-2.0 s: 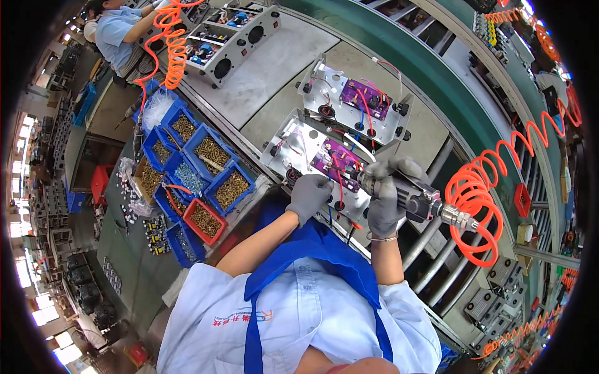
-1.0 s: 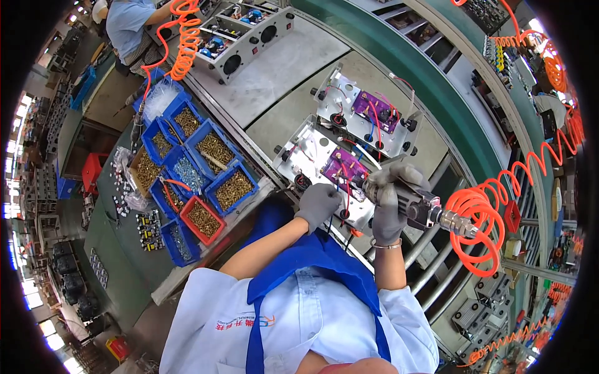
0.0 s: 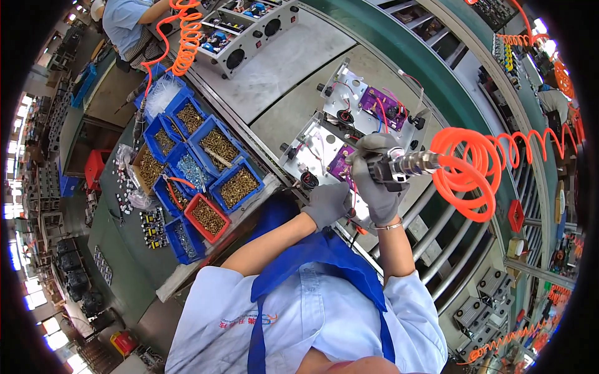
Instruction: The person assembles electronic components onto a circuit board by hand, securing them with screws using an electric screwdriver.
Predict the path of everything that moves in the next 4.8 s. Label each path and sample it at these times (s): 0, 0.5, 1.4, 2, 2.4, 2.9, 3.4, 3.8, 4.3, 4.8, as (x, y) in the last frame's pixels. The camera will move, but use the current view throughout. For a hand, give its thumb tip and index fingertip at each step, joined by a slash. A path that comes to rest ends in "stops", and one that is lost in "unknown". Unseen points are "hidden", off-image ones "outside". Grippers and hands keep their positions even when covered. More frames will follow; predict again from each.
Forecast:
black and silver pneumatic screwdriver: (391, 168) (463, 192) hidden hidden hidden hidden hidden hidden hidden hidden
circuit board with yellow transformer: (147, 230) (147, 230) (147, 230) (147, 230) (147, 230) (147, 230) (147, 230) (147, 230) (161, 243) (143, 257)
circuit board with yellow transformer: (154, 228) (154, 228) (154, 228) (154, 228) (154, 228) (154, 228) (154, 228) (154, 228) (157, 233) (138, 247)
circuit board with yellow transformer: (162, 226) (162, 226) (162, 226) (162, 226) (162, 226) (162, 226) (162, 226) (162, 226) (155, 218) (143, 231)
left hand: (347, 201)/(343, 198) (347, 190)/(343, 187) (355, 191)/(346, 188) (333, 209)/(324, 212) (293, 226)/(290, 239) (208, 218)/(216, 211) (173, 161)/(175, 158) (132, 170)/(133, 162) (157, 229)/(149, 224) (127, 233)/(137, 239)
right hand: (361, 160)/(368, 143) (420, 177)/(429, 162) (396, 154)/(403, 153) (363, 178)/(376, 133) (357, 196)/(362, 142) (335, 160)/(340, 108) (182, 250)/(172, 221) (156, 248)/(147, 231) (160, 224)/(161, 208) (145, 237)/(143, 222)

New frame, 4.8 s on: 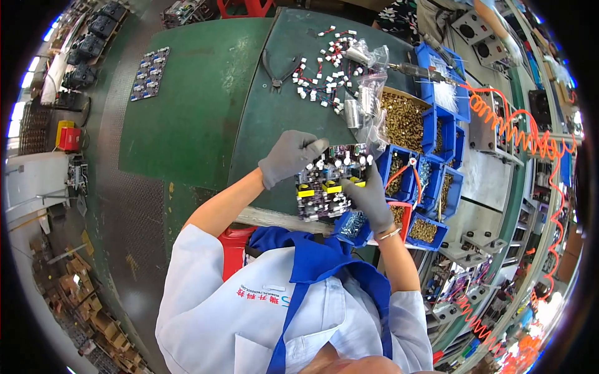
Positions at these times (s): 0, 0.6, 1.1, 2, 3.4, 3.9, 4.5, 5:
circuit board with yellow transformer: (308, 189) (303, 216) (301, 184) (318, 192) stops
circuit board with yellow transformer: (330, 184) (329, 224) (359, 226) (361, 274) (430, 299) (434, 279) (429, 287) (427, 285)
circuit board with yellow transformer: (353, 175) (352, 221) (380, 229) (360, 283) (421, 322) (419, 320) (453, 283) (455, 287)
left hand: (326, 145)/(312, 155) (339, 178)/(323, 185) (309, 155)/(302, 153) (382, 261)/(373, 253) (449, 293)/(442, 286) (443, 284)/(444, 279) (445, 263)/(440, 259) (443, 262)/(437, 258)
right hand: (345, 181)/(353, 159) (339, 227)/(344, 211) (364, 233)/(383, 222) (397, 264)/(378, 263) (445, 317)/(434, 316) (426, 320)/(427, 305) (446, 285)/(461, 274) (448, 292)/(461, 286)

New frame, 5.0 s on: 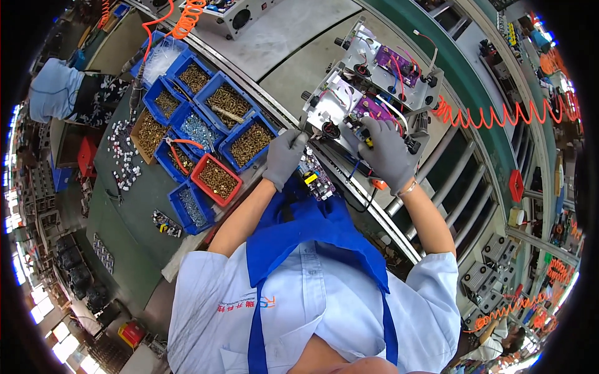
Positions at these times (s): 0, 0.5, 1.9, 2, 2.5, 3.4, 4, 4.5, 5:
circuit board with yellow transformer: (315, 176) (310, 175) (401, 77) (406, 73) (433, 62) (398, 81) hidden hidden hidden
circuit board with yellow transformer: (361, 133) (355, 149) (370, 151) (370, 151) (370, 151) (370, 151) (370, 151) hidden hidden
left hand: (305, 137)/(302, 139) (305, 135)/(303, 135) (392, 88)/(394, 75) (388, 85)/(390, 67) (393, 81)/(399, 45) (354, 81)/(362, 74) (197, 142)/(174, 126) (133, 248)/(125, 258) (118, 250)/(114, 257)
right hand: (363, 146)/(365, 122) (365, 158)/(362, 137) (416, 72)/(421, 77) (421, 69)/(423, 74) (439, 65)/(431, 63) (392, 82)/(400, 84) (398, 76)/(405, 67) (177, 191)/(170, 177) (143, 218)/(141, 207)

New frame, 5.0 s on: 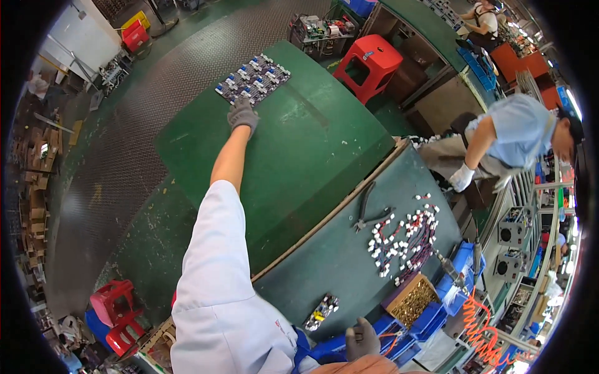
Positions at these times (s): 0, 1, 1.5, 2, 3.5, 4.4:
purple circuit board strip: (268, 71) (307, 228) (337, 368) (308, 351) (329, 330) (363, 291)
small purple circuit board: hidden hidden hidden hidden (350, 359) (360, 370)
small purple circuit board: hidden hidden hidden hidden (325, 363) (349, 361)
left hand: (257, 114)/(245, 98) (309, 303)/(311, 284) (344, 346)/(327, 327) (342, 342)/(327, 332) (372, 316)/(364, 319) (358, 363)/(350, 338)
right hand: (350, 330)/(360, 321) (329, 279)/(325, 271) (335, 360)/(334, 349) (327, 350)/(329, 341) (386, 348)/(366, 351) outside/(381, 370)

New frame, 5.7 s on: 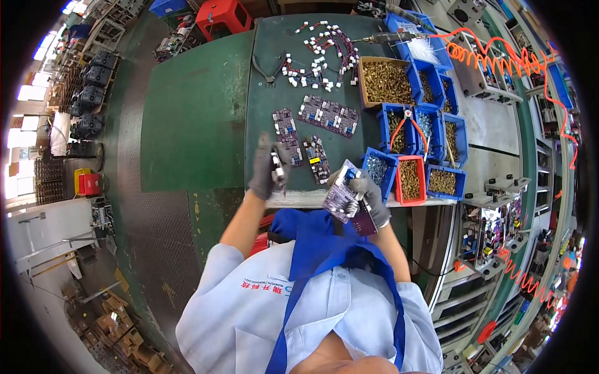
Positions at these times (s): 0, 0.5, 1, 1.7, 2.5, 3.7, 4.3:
small purple circuit board: (361, 215) (401, 230) (451, 265) (506, 243) (522, 208) (513, 190) (517, 191)
small purple circuit board: (343, 193) (392, 197) (452, 234) (496, 240) (515, 189) (512, 195) (523, 193)
left hand: (267, 142)/(279, 158) (344, 167)/(336, 140) (456, 229)/(455, 233) (497, 246)/(489, 244) (516, 203)/(514, 200) (510, 194)/(506, 193) (523, 195)/(518, 195)
right hand: (351, 184)/(331, 182) (395, 196)/(387, 192) (483, 244)/(471, 235) (500, 258)/(513, 244) (527, 215)/(529, 208) (507, 200)/(510, 197) (515, 204)/(517, 197)

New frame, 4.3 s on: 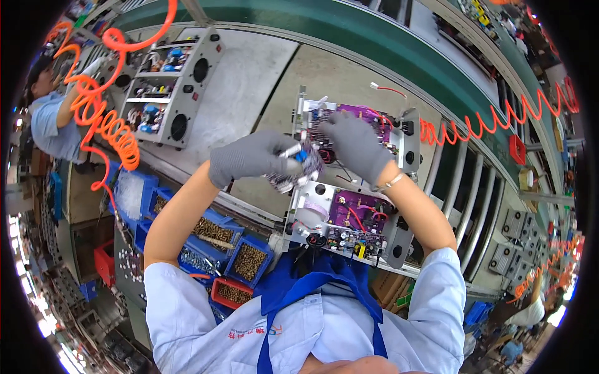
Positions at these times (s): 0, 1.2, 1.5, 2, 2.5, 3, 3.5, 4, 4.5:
small purple circuit board: (298, 166) (340, 216) (336, 205) (326, 213) (309, 210) stops
left hand: (299, 173)/(303, 168) (316, 229)/(315, 212) (304, 235)/(300, 228) (296, 250)/(295, 246) (295, 249)/(294, 245) (304, 250)/(303, 239) (212, 276)/(194, 270) (170, 232)/(166, 225) (142, 237)/(143, 235)
right hand: (339, 142)/(329, 131) (360, 227)/(370, 211) (341, 224)/(347, 208) (332, 238)/(341, 221) (317, 230)/(324, 215) (319, 231)/(323, 214) (372, 233)/(371, 216) (423, 260)/(432, 246) (394, 226)/(392, 212)

